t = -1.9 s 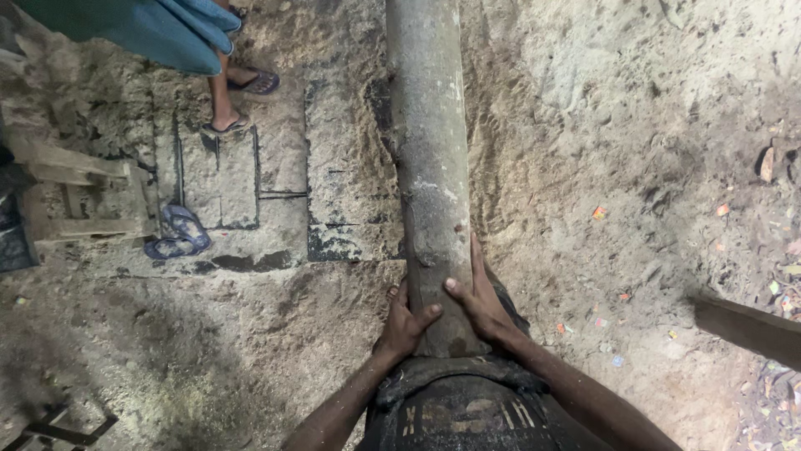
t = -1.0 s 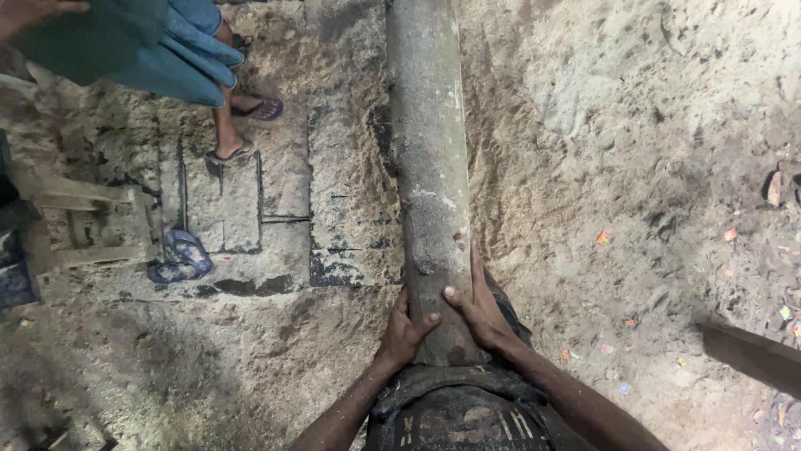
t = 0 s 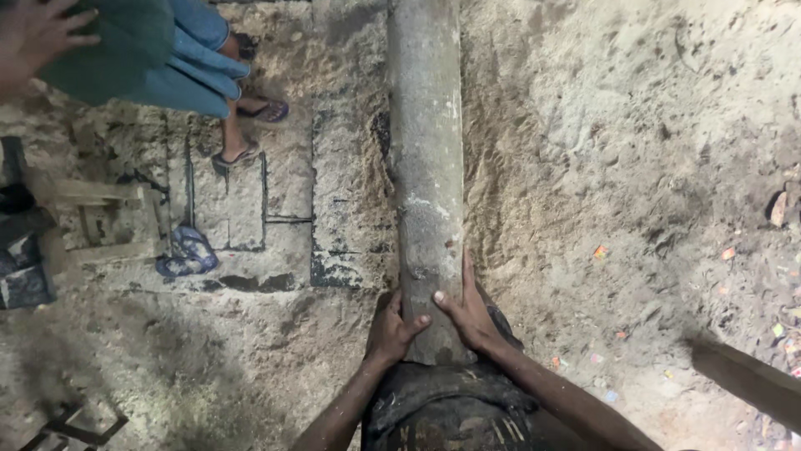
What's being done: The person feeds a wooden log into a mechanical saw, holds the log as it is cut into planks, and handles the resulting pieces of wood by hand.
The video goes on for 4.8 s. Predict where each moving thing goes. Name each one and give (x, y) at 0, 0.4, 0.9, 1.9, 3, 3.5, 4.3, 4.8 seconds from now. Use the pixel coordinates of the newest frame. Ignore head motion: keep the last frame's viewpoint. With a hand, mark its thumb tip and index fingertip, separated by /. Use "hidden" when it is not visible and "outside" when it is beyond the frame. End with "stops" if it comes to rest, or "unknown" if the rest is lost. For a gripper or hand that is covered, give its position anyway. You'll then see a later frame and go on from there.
long grey-barked log: (428, 178) (427, 184) (434, 157) (440, 113) (444, 49) (440, 39) outside outside
left hand: (430, 324)/(414, 290) (439, 323)/(430, 287) (439, 298)/(427, 264) (444, 246)/(434, 221) (442, 182)/(432, 163) (445, 171)/(432, 157) (453, 109)/(434, 103) (449, 70)/(433, 70)
right hand: (436, 299)/(471, 251) (439, 298)/(472, 245) (445, 272)/(478, 226) (455, 216)/(486, 180) (453, 145)/(486, 114) (457, 130)/(485, 103) (469, 56)/(491, 40) (464, 16)/outside

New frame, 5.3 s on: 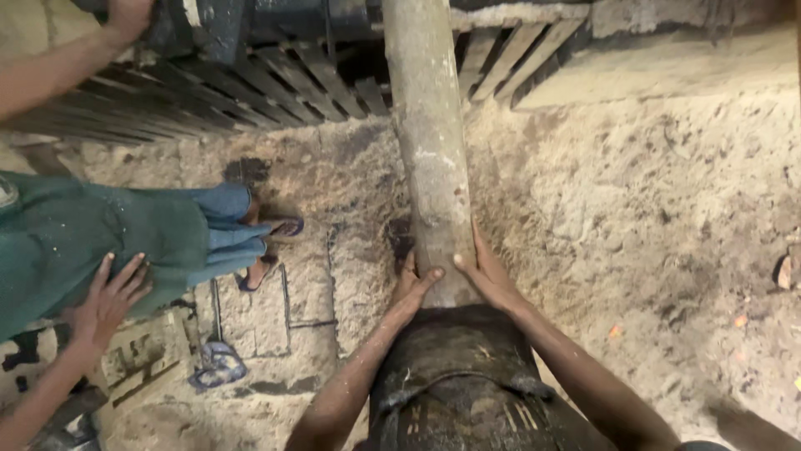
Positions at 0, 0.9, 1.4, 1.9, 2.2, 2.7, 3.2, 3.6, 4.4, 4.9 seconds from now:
long grey-barked log: (432, 150) (437, 95) (443, 42) (436, 55) (434, 62) (435, 56) (440, 31) outside outside outside
left hand: (444, 276)/(430, 249) (468, 225)/(453, 199) (467, 178)/(460, 156) (468, 163)/(452, 150) (468, 152)/(450, 145) (460, 119)/(443, 126) (457, 83)/(438, 97) (455, 63)/(447, 78) (458, 230)/(448, 226) (468, 244)/(462, 240)
right hand: (454, 260)/(475, 218) (473, 198)/(484, 171) (476, 145)/(486, 121) (479, 122)/(483, 110) (479, 111)/(481, 104) (478, 85)/(475, 86) (487, 43)/(477, 54) (508, 7)/(490, 19) outside outside

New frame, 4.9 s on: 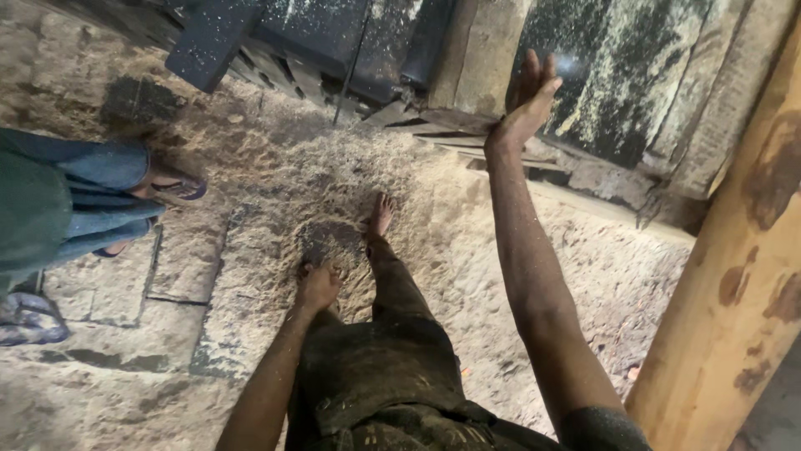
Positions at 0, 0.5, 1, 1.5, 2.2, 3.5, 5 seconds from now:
long grey-barked log: (483, 56) outside outside outside outside outside (504, 94)
left hand: (335, 276)/(334, 264) (345, 264)/(346, 245) (354, 240)/(355, 227) (359, 240)/(353, 222) (330, 231)/(322, 208) (268, 198)/(268, 181) (543, 221)/(536, 179)
right hand: (562, 82)/(555, 53) (610, 9)/outside outside outside (628, 138)/(627, 122) (529, 128)/(565, 119) (520, 295)/(558, 261)

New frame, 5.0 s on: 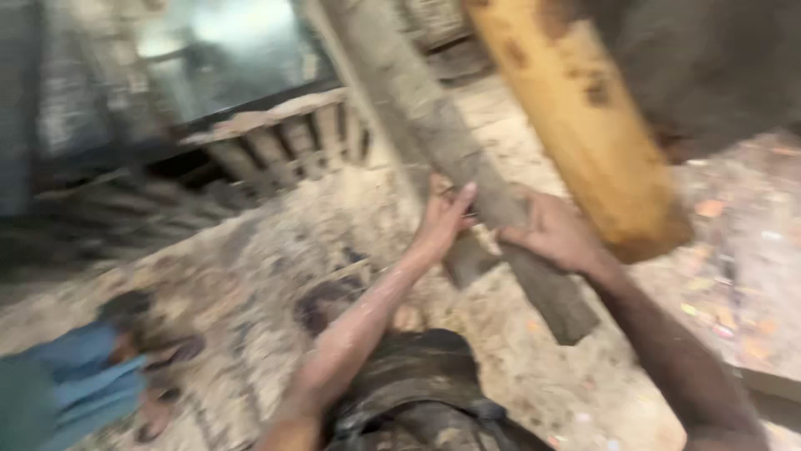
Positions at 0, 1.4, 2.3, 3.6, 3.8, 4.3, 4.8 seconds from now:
long grey-barked log: (398, 157) (403, 162) (404, 266) (433, 450) outside outside outside
thin sawn wood slab with pale cut face: (453, 157) (465, 184) (565, 246) hidden hidden hidden hidden
left hand: (467, 184)/(447, 171) (459, 292)/(444, 265) (446, 439)/(433, 413) outside outside outside outside
right hand: (492, 236)/(494, 191) (479, 284)/(480, 241) outside/(460, 391) outside outside outside outside

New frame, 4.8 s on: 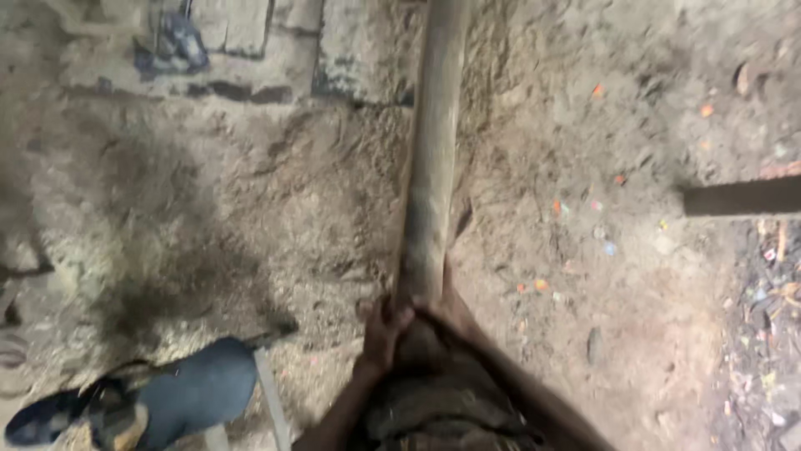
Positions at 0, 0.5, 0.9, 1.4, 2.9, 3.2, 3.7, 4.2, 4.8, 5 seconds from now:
long grey-barked log: (434, 157) (440, 132) (440, 144) (443, 139) (451, 136) (451, 136) (454, 131) (455, 125) (449, 111) (454, 108)
left hand: (411, 310)/(399, 291) (419, 249)/(413, 242) (426, 258)/(415, 243) (424, 255)/(412, 239) (439, 259)/(432, 247) (440, 258)/(434, 247) (439, 256)/(434, 245) (440, 254)/(436, 240) (437, 236)/(435, 226) (438, 241)/(427, 229)
right hand: (417, 300)/(450, 248) (428, 235)/(457, 193) (436, 247)/(465, 206) (436, 239)/(469, 201) (447, 243)/(476, 208) (447, 240)/(478, 209) (447, 234)/(475, 202) (449, 230)/(480, 197) (446, 224)/(472, 188) (446, 224)/(473, 186)

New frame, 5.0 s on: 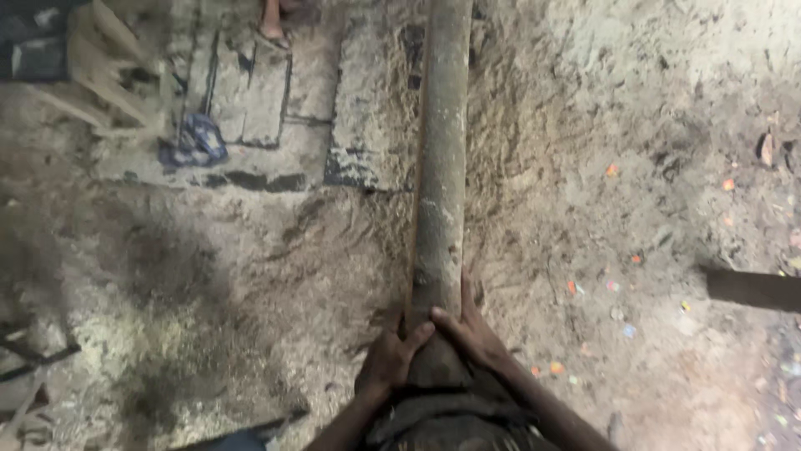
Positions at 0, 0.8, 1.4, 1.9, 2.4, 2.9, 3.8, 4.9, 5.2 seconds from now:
long grey-barked log: (442, 185) (442, 197) (441, 196) (443, 196) (444, 196) (444, 191) (440, 148) (443, 161) (444, 156)
left hand: (430, 324)/(419, 304) (435, 336)/(423, 323) (430, 328)/(423, 307) (430, 328)/(423, 302) (435, 328)/(425, 302) (435, 322)/(427, 297) (417, 296)/(416, 276) (434, 296)/(425, 270) (436, 293)/(428, 267)
right hand: (437, 307)/(464, 260) (438, 318)/(472, 268) (436, 311)/(470, 263) (438, 310)/(469, 261) (439, 309)/(470, 258) (439, 306)/(468, 254) (425, 282)/(457, 233) (437, 276)/(469, 232) (440, 270)/(471, 226)

